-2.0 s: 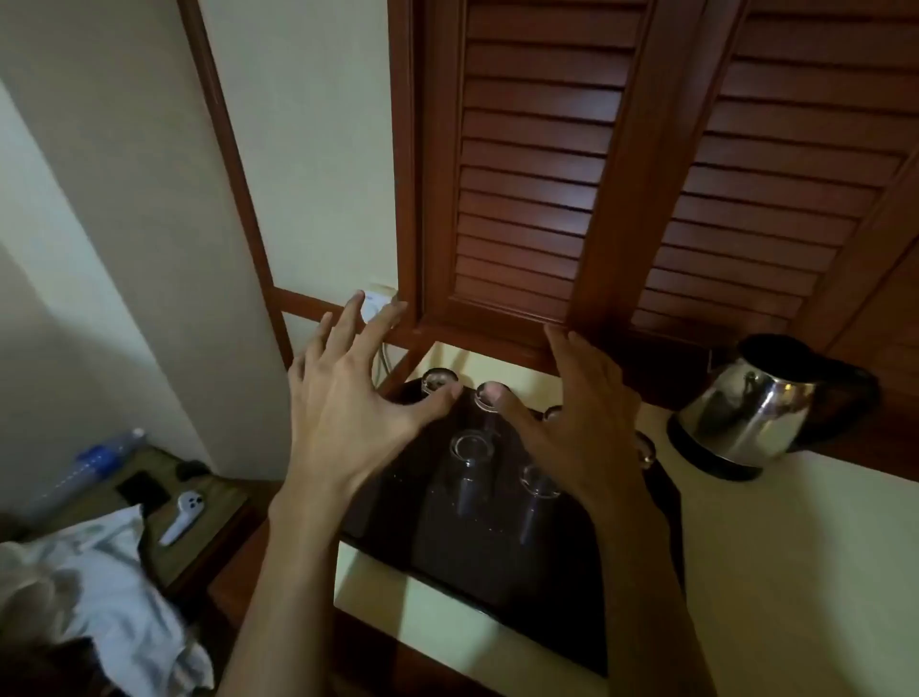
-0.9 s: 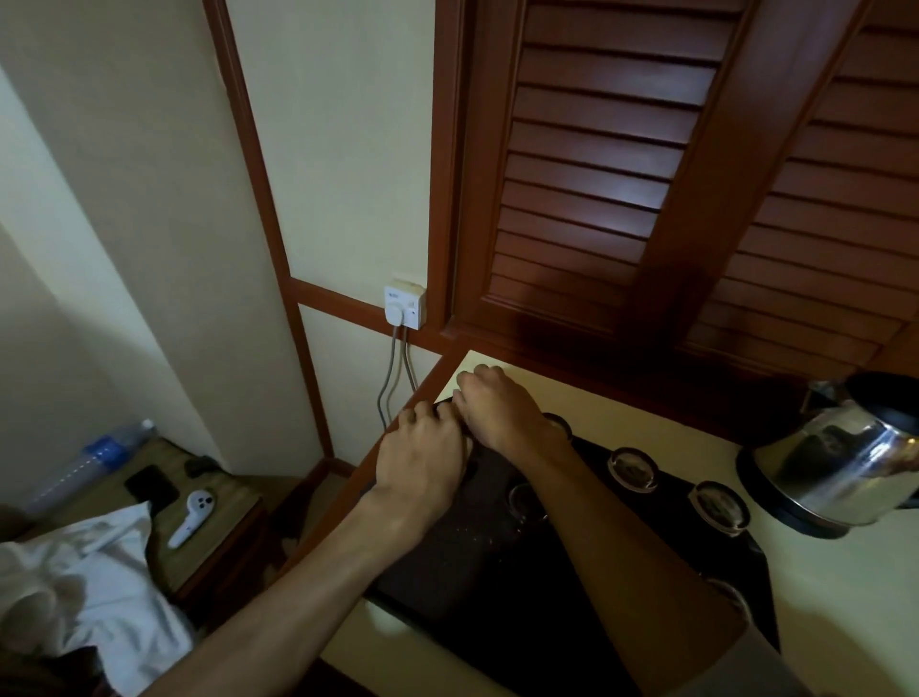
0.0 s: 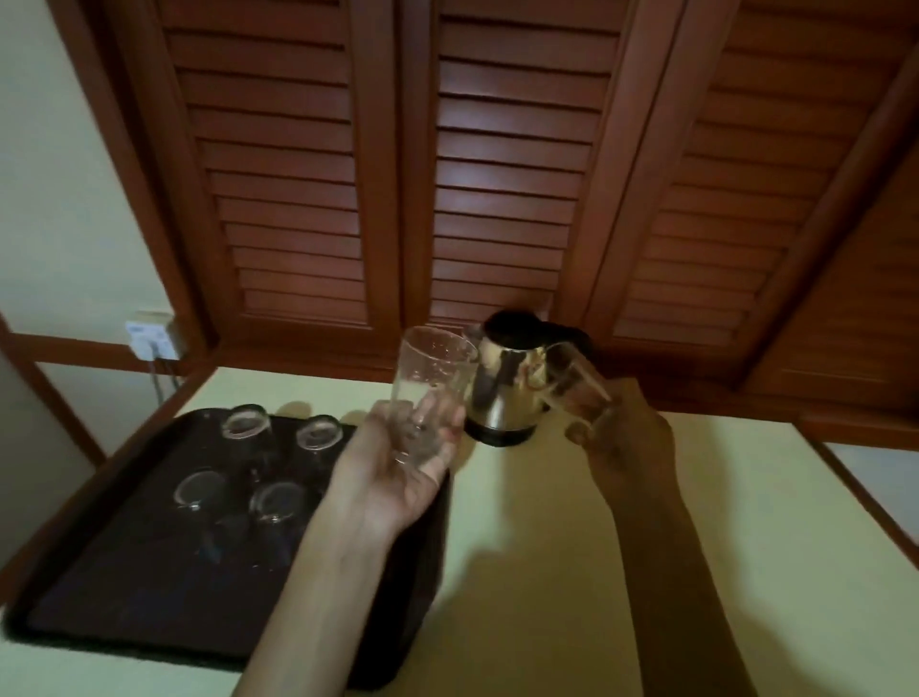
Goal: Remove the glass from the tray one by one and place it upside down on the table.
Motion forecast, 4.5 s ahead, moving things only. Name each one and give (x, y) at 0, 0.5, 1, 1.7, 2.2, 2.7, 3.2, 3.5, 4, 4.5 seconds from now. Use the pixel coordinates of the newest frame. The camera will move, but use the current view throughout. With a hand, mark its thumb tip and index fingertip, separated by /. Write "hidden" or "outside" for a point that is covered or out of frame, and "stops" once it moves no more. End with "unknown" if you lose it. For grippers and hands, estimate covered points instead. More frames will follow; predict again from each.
clear drinking glass: (428, 391) (530, 441) (523, 506) (552, 559) (552, 563) (561, 569) stops
clear drinking glass: (576, 388) (630, 438) (584, 451) (548, 471) stops
clear drinking glass: (211, 510) (211, 510) (211, 510) (211, 510) (211, 510) (211, 510) (211, 510) (206, 499) (200, 481) hidden
left hand: (405, 403)/(430, 398) (526, 435)/(570, 439) (573, 551)/(530, 496) (590, 608)/(553, 541) (592, 598)/(557, 546) (607, 618)/(546, 526) (363, 503)/(336, 435) (252, 451)/(226, 412) (217, 471)/(208, 448) (194, 466)/(196, 455)
right hand: (595, 396)/(592, 398) (649, 431)/(600, 440) (573, 476)/(580, 440) (528, 502)/(547, 457) (531, 505)/(544, 466) (558, 462)/(591, 391) (363, 421)/(399, 346) (236, 408)/(261, 350) (211, 444)/(221, 419) (207, 426)/(227, 413)

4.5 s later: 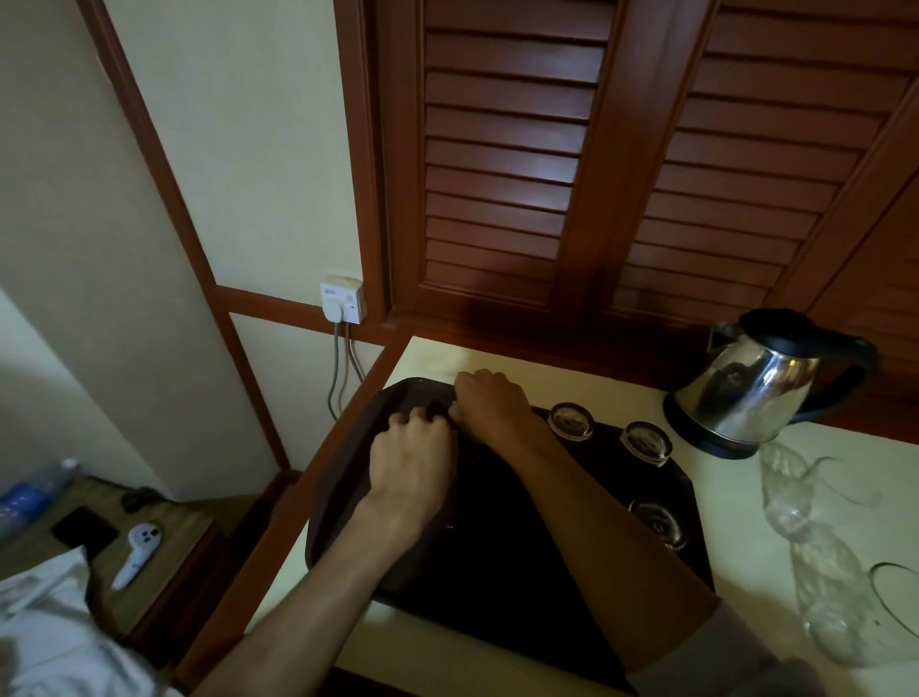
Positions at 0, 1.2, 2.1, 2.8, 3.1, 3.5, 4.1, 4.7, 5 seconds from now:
clear drinking glass: hidden (828, 424) outside outside outside outside outside outside outside
clear drinking glass: hidden (905, 419) outside outside outside outside outside stops
left hand: (452, 438)/(443, 426) (790, 341)/(810, 380) outside outside outside outside outside outside outside/(856, 406)
right hand: (452, 398)/(463, 387) outside outside outside outside outside outside/(916, 514) outside (896, 461)/(908, 380)

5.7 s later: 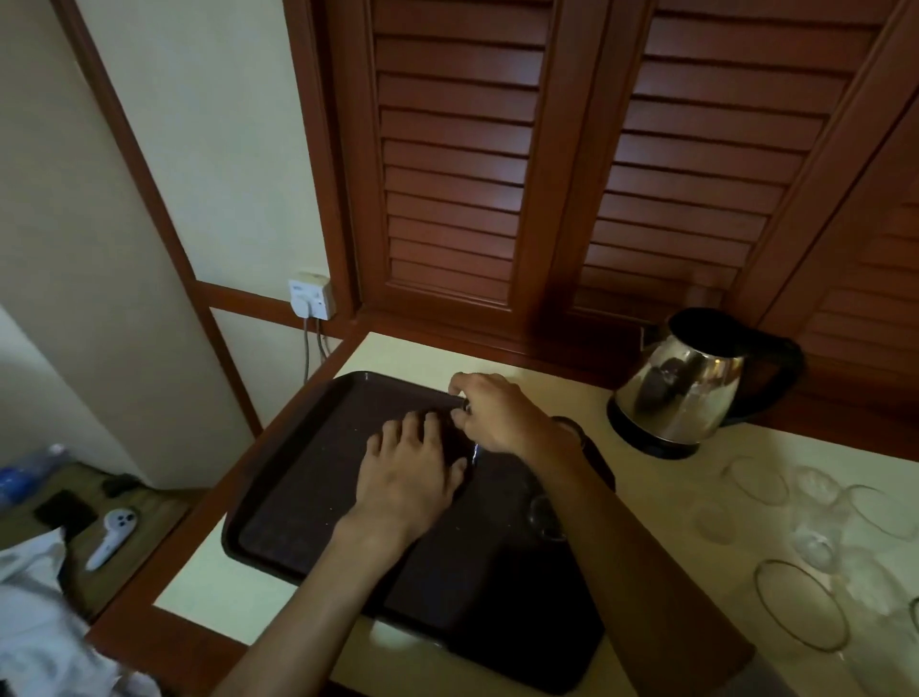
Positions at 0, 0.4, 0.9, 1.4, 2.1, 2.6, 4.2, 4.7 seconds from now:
clear drinking glass: hidden hidden (416, 437) (563, 373) outside outside hidden outside
clear drinking glass: (467, 417) (472, 412) (480, 406) (674, 351) outside outside outside outside
left hand: (464, 453)/(433, 410) (424, 469)/(425, 439) (409, 384)/(404, 403) (535, 356)/(552, 353) outside outside unknown
right hand: (455, 408)/(453, 394) (437, 413)/(441, 403) (471, 361)/(484, 375) (708, 347)/(703, 352) outside outside outside outside

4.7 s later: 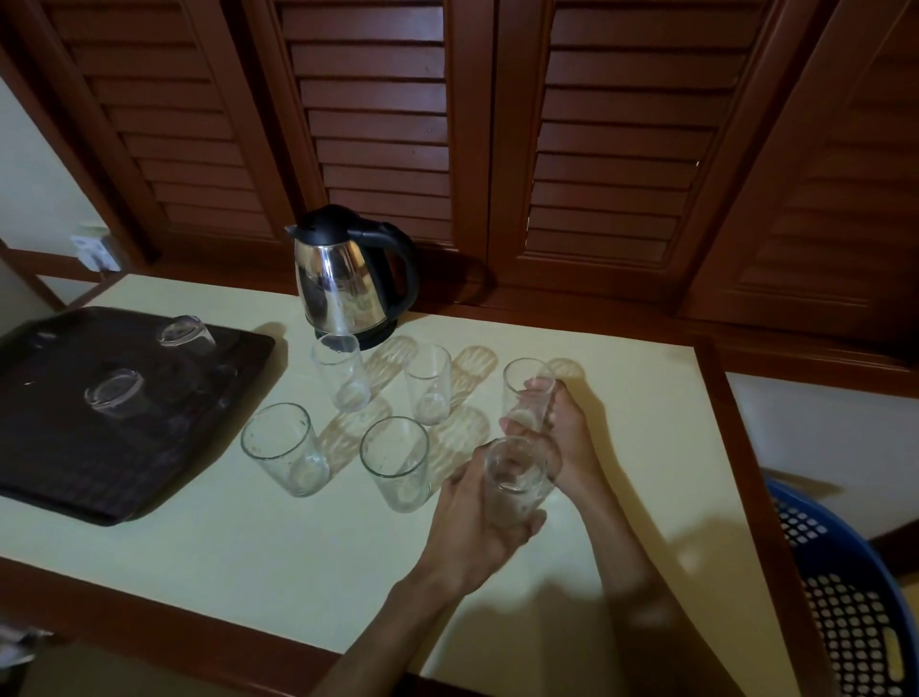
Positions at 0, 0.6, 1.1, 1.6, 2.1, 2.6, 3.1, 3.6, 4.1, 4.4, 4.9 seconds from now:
clear drinking glass: (131, 410) (131, 410) (131, 410) (131, 410) hidden hidden hidden (80, 324) (106, 255) (307, 282) (546, 314)
clear drinking glass: (194, 351) (194, 351) (194, 351) (194, 351) (194, 351) (178, 333) (173, 315) (167, 295) (402, 273) (559, 288) (684, 348)
left hand: (541, 517)/(504, 445) (545, 519)/(507, 456) (563, 492)/(510, 393) (311, 367)/(265, 286) (145, 363)/(96, 311) (128, 375)/(136, 344) (117, 367)/(136, 354) (65, 283)/(82, 302) (115, 247)/(142, 238) (295, 268)/(349, 278) (497, 290)/(580, 295)
right hand: (502, 414)/(520, 385) (509, 410)/(523, 385) (522, 386)/(570, 322) (317, 308)/(366, 246) (143, 323)/(161, 288) (136, 338)/(162, 311) (149, 323)/(164, 315) (151, 242)/(145, 251) (372, 259)/(368, 251) (533, 303)/(515, 271) (749, 342)/(652, 342)

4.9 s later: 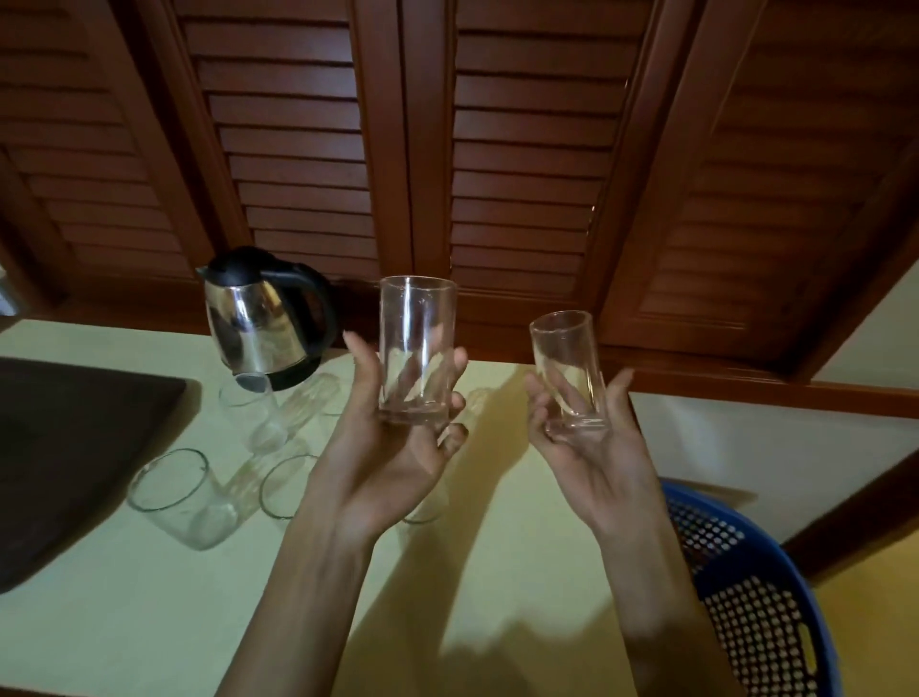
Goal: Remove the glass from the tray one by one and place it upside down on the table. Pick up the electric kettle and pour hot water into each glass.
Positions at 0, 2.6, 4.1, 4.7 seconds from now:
clear drinking glass: (416, 349) (546, 528) (536, 537) (536, 537)
clear drinking glass: (570, 374) (543, 431) (533, 439) (533, 439)
left hand: (366, 329)/(456, 330) (582, 561)/(552, 523) (509, 465)/(466, 391) (174, 296)/(174, 315)
right hand: (613, 366)/(539, 369) (536, 443)/(541, 427) (544, 362)/(574, 301) (286, 276)/(340, 247)

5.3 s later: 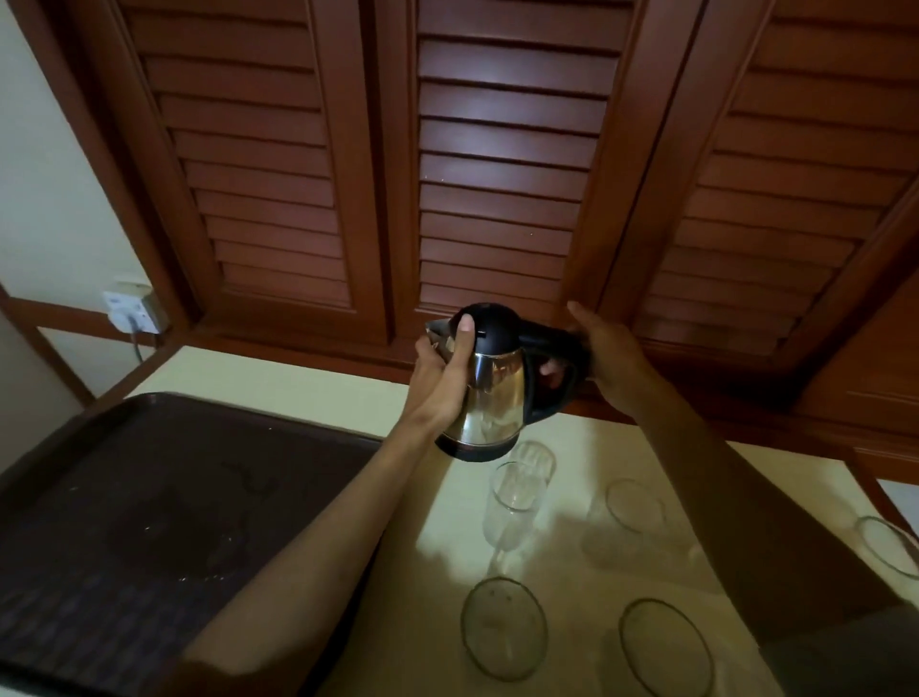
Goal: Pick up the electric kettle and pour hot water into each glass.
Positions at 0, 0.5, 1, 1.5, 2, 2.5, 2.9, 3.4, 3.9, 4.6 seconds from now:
clear drinking glass: (503, 635) (503, 635) (503, 635) (503, 635) (503, 635) (498, 635) (499, 596) (560, 596) (564, 601) (541, 634)
steel electric kettle: (482, 379) (487, 351) (520, 334) (585, 476) (742, 612) (881, 644) outside outside outside outside
left hand: (469, 313)/(446, 331) (461, 285)/(453, 291) (440, 321)/(493, 350) (506, 471)/(542, 478) (592, 622)/(594, 603) outside/(490, 581) (556, 649)/(516, 611) (643, 684)/(589, 603) (636, 688)/(590, 603) outside/(564, 653)
right hand: (565, 305)/(551, 344) (567, 303)/(565, 330) (709, 212)/(689, 282) (880, 400)/(852, 547) outside outside outside outside outside outside

